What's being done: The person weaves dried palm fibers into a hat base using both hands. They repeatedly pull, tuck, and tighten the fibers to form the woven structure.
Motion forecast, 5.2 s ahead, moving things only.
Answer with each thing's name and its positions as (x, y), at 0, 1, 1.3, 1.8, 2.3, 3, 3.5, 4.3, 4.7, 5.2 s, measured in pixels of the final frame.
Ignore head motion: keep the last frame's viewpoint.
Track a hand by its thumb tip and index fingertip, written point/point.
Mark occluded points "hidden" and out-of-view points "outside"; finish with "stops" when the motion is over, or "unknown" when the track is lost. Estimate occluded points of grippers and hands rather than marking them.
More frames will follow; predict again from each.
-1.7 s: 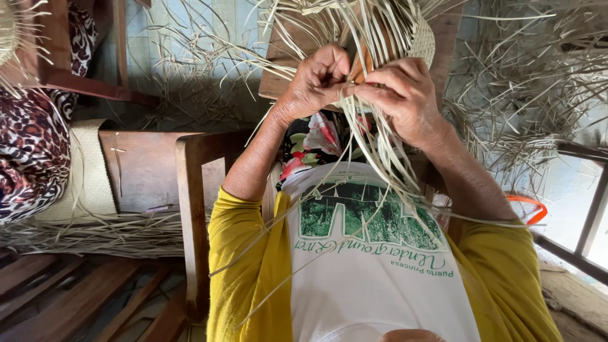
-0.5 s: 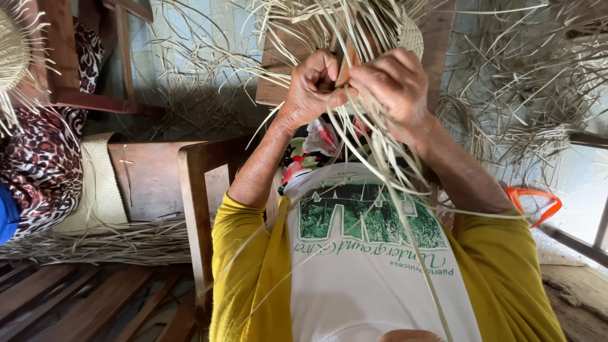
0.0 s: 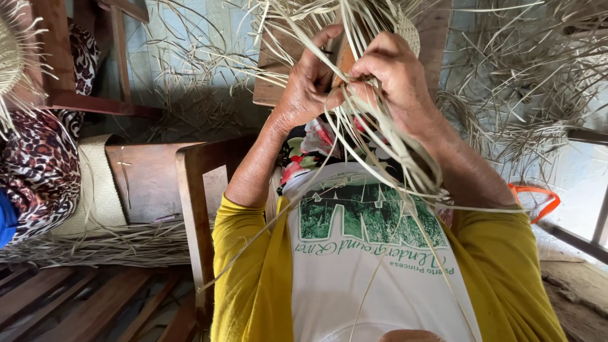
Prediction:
left hand: (353, 89)/(340, 31) (352, 88)/(339, 42) (358, 89)/(336, 38) (354, 87)/(340, 35) (348, 80)/(337, 35) (348, 75)/(346, 18) (357, 75)/(345, 25) (355, 77)/(335, 9) (365, 76)/(340, 8) (364, 84)/(356, 13)
right hand: (348, 77)/(357, 73) (362, 82)/(367, 88) (347, 72)/(365, 60) (356, 78)/(365, 77) (356, 86)/(364, 84) (352, 73)/(363, 66) (357, 81)/(365, 76) (361, 76)/(372, 81) (359, 72)/(374, 80) (382, 81)/(390, 62)

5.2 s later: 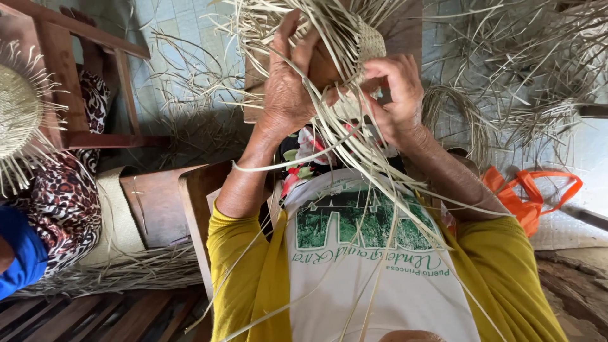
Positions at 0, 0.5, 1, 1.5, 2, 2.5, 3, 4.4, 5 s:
left hand: (342, 90)/(324, 25) (339, 91)/(310, 12) (339, 94)/(306, 32) (344, 89)/(334, 33) (338, 84)/(345, 57) (344, 87)/(350, 67) (303, 58)/(309, 25) (341, 67)/(318, 34) (312, 36)/(317, 31)
right hand: (362, 85)/(367, 66) (348, 84)/(358, 64) (342, 86)/(344, 50) (347, 80)/(350, 55) (359, 70)/(364, 58) (352, 75)/(357, 65) (342, 82)/(350, 81) (336, 61)/(341, 58) (337, 68)/(347, 60)

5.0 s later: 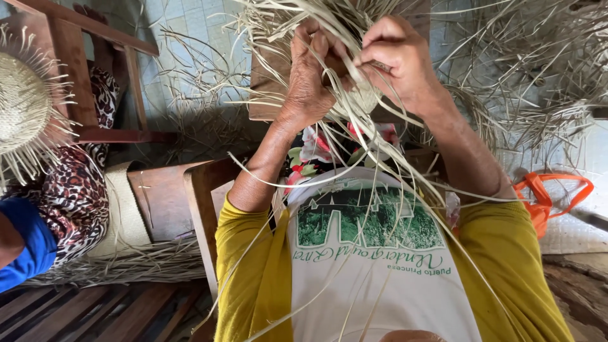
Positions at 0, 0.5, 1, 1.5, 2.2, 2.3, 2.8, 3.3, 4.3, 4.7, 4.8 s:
left hand: (324, 38)/(329, 33) (352, 75)/(347, 46) (350, 55)/(344, 42) (312, 15)/(314, 16) outside (229, 1)/outside (380, 122)/(362, 79) (375, 114)/(362, 77) (355, 68)/(355, 58) (340, 87)/(319, 100) (324, 95)/(308, 101)
right hand: (348, 69)/(359, 62) (352, 57)/(365, 62) (365, 75)/(368, 70) (304, 122)/(309, 99) (398, 122)/(399, 118) (414, 110)/(422, 101) (392, 77)/(386, 70) (372, 80)/(368, 65) (359, 93)/(385, 45) (351, 92)/(386, 47) (350, 93)/(382, 50)

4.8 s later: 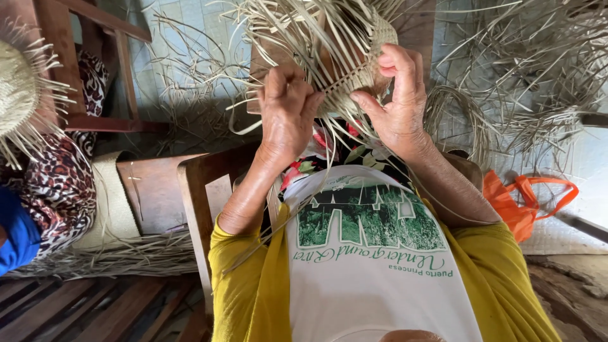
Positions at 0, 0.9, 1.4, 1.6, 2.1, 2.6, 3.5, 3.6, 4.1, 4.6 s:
left hand: (323, 92)/(307, 98) (315, 91)/(307, 97) (320, 90)/(310, 94) (318, 88)/(312, 93) (316, 87)/(313, 94) (324, 87)/(315, 40) (326, 86)/(308, 87) stops
right hand: (349, 90)/(384, 49) (346, 108)/(346, 87) (351, 146)/(345, 113) (361, 145)/(365, 113) (401, 65)/(448, 11) (351, 46)/(351, 42) (317, 73)/(332, 64) (322, 88)/(337, 67) (326, 58)/(333, 61) (326, 66)/(337, 63)

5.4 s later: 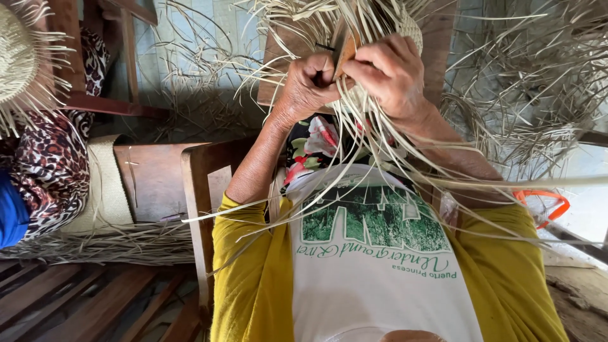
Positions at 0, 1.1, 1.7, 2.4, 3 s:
left hand: (350, 81)/(324, 84) (351, 79)/(321, 81) (358, 83)/(341, 27) (363, 75)/(358, 37) (369, 70)/(360, 36)
right hand: (344, 54)/(355, 59) (360, 83)/(371, 81) (364, 64)/(375, 47) (355, 76)/(368, 73) (353, 64)/(361, 57)

